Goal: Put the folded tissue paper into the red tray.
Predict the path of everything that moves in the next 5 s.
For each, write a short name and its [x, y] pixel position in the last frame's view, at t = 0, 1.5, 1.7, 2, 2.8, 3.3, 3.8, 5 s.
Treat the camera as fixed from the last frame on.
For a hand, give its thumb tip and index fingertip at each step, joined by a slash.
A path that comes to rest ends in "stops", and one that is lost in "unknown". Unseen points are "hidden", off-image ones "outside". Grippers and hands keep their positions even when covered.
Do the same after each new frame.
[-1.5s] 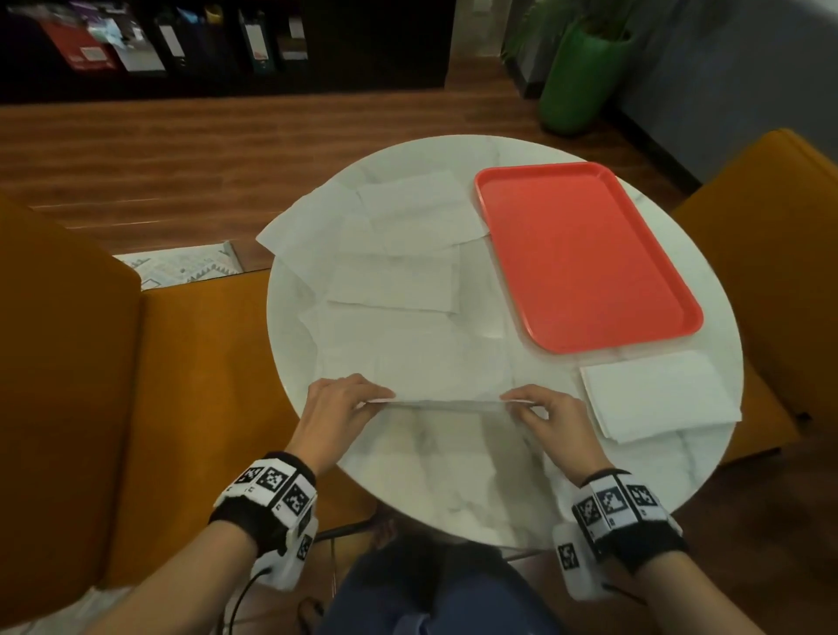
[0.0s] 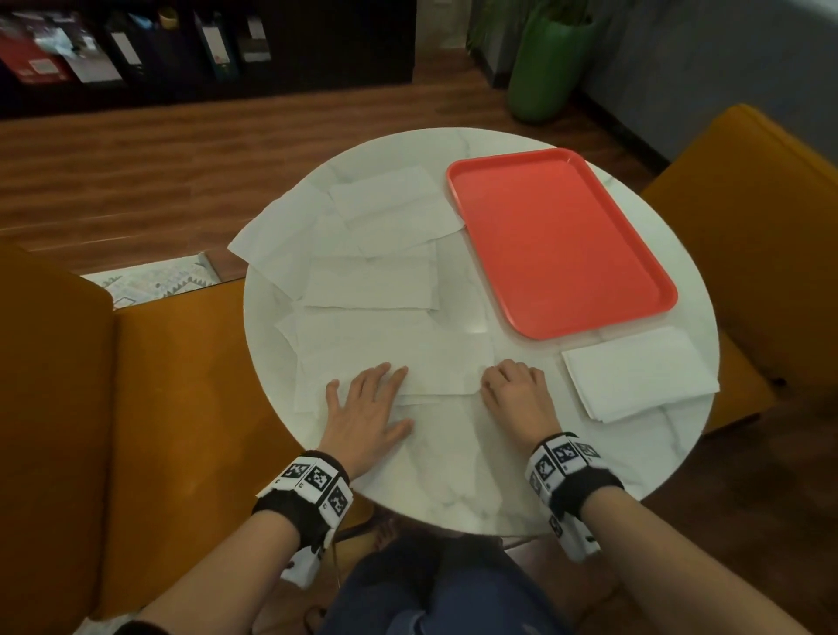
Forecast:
white tissue paper: [426, 363] hidden [649, 368] stops
white tissue paper: [343, 348] [343, 348] [343, 348] [348, 353] [365, 367] [360, 357] [363, 352] [419, 358]

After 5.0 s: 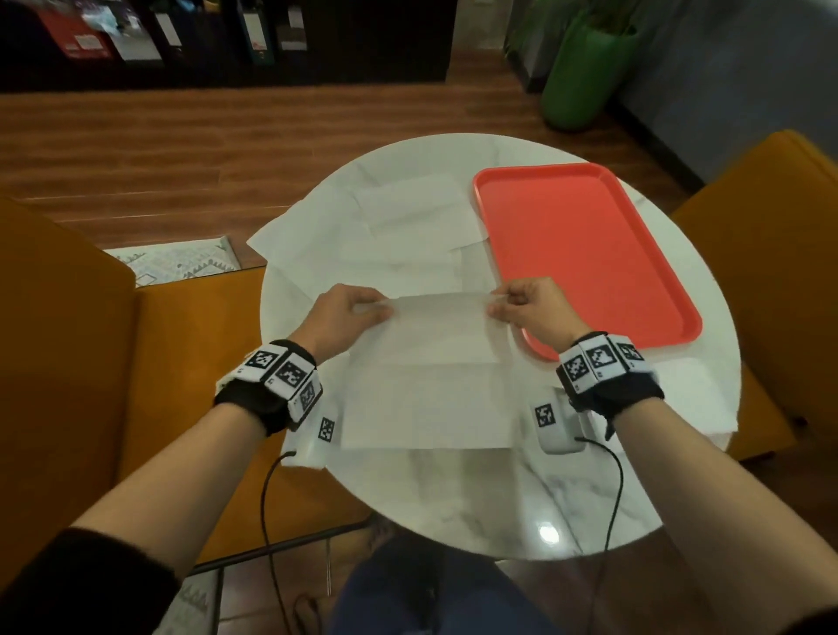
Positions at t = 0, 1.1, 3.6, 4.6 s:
white tissue paper: [429, 371] [453, 410] hidden [672, 405]
left hand: [391, 308]/[394, 313] [408, 386]/[409, 359] unknown
right hand: [491, 311]/[487, 306] [514, 390]/[507, 390] unknown

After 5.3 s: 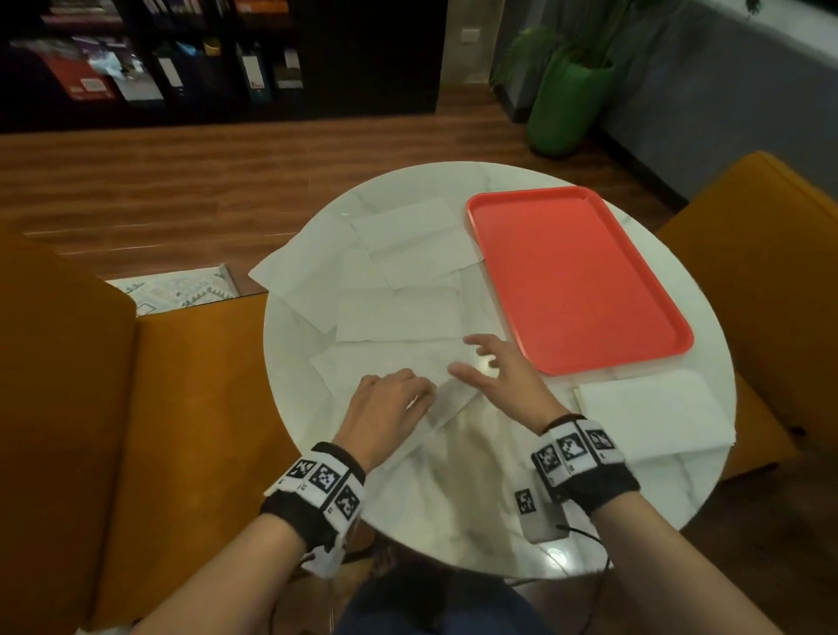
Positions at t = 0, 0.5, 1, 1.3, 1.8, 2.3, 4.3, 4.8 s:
white tissue paper: [412, 386] [455, 333] [446, 342] [442, 319] [439, 390] [431, 378] [639, 374] [649, 377]
left hand: [433, 392]/[436, 393] [390, 308]/[391, 304] [393, 287]/[397, 285] [392, 339]/[399, 332] [382, 379]/[385, 367] [413, 437]/[412, 397] [472, 365]/[480, 355] unknown
right hand: [450, 368]/[461, 347] [524, 312]/[521, 318] [511, 305]/[509, 308] [512, 354]/[515, 363] [502, 386]/[504, 400] [491, 359]/[498, 344] [723, 374]/[709, 380] unknown

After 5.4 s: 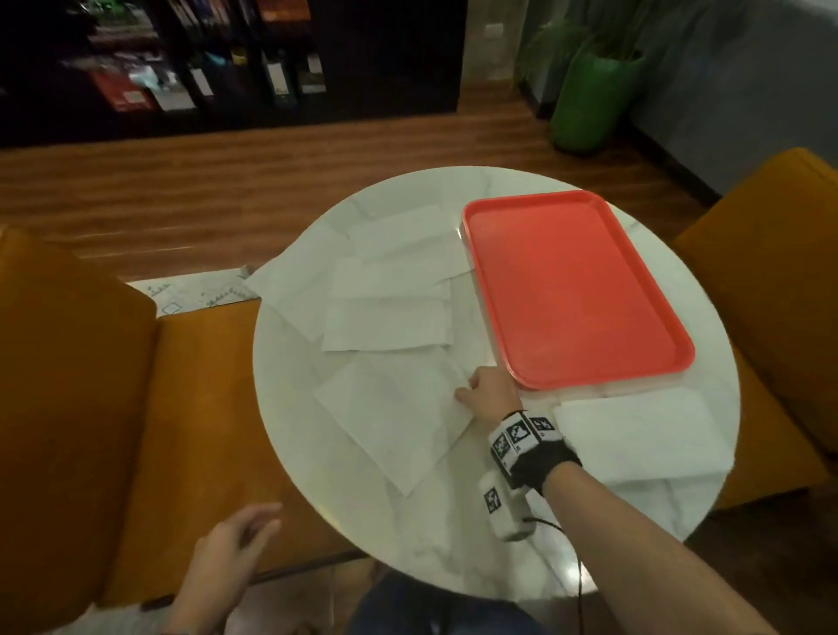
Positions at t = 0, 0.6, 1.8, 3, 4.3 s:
white tissue paper: [423, 412] [448, 390] [417, 381] [414, 396] [620, 427]

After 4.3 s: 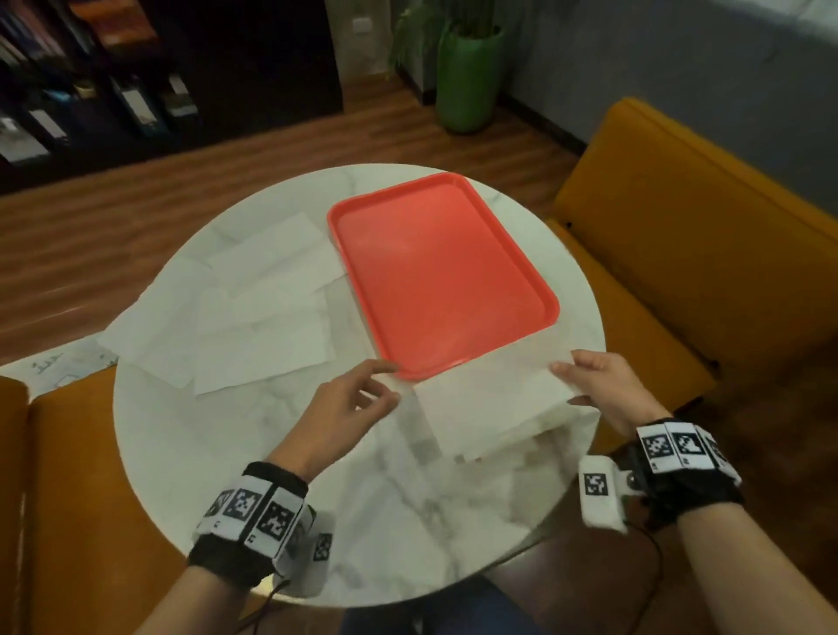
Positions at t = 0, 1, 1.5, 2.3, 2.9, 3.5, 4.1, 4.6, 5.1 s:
white tissue paper: [262, 340] [262, 340] [256, 349] [246, 362] [188, 388] [265, 402] [274, 426] [272, 432] [284, 428]

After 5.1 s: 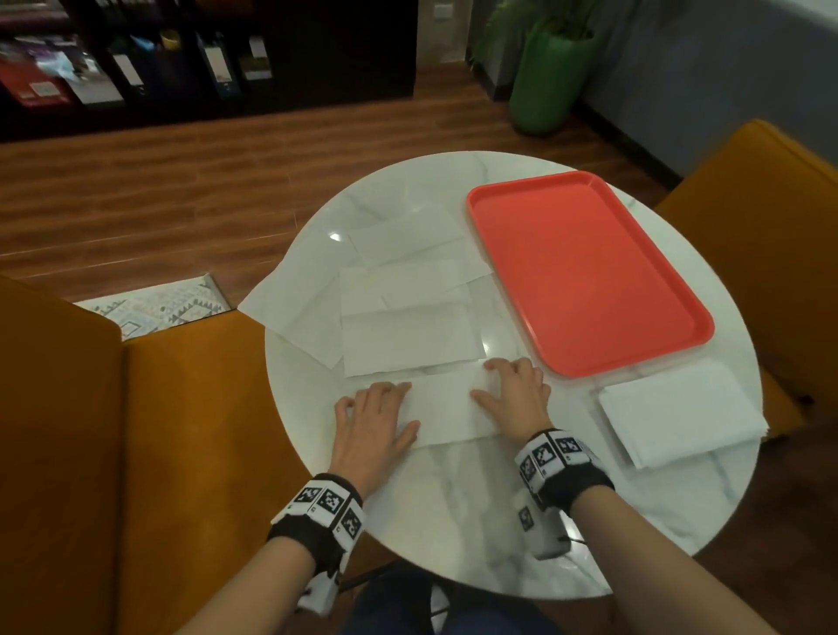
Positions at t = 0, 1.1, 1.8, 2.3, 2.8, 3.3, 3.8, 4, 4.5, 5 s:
white tissue paper: [443, 407] hidden [678, 407] stops

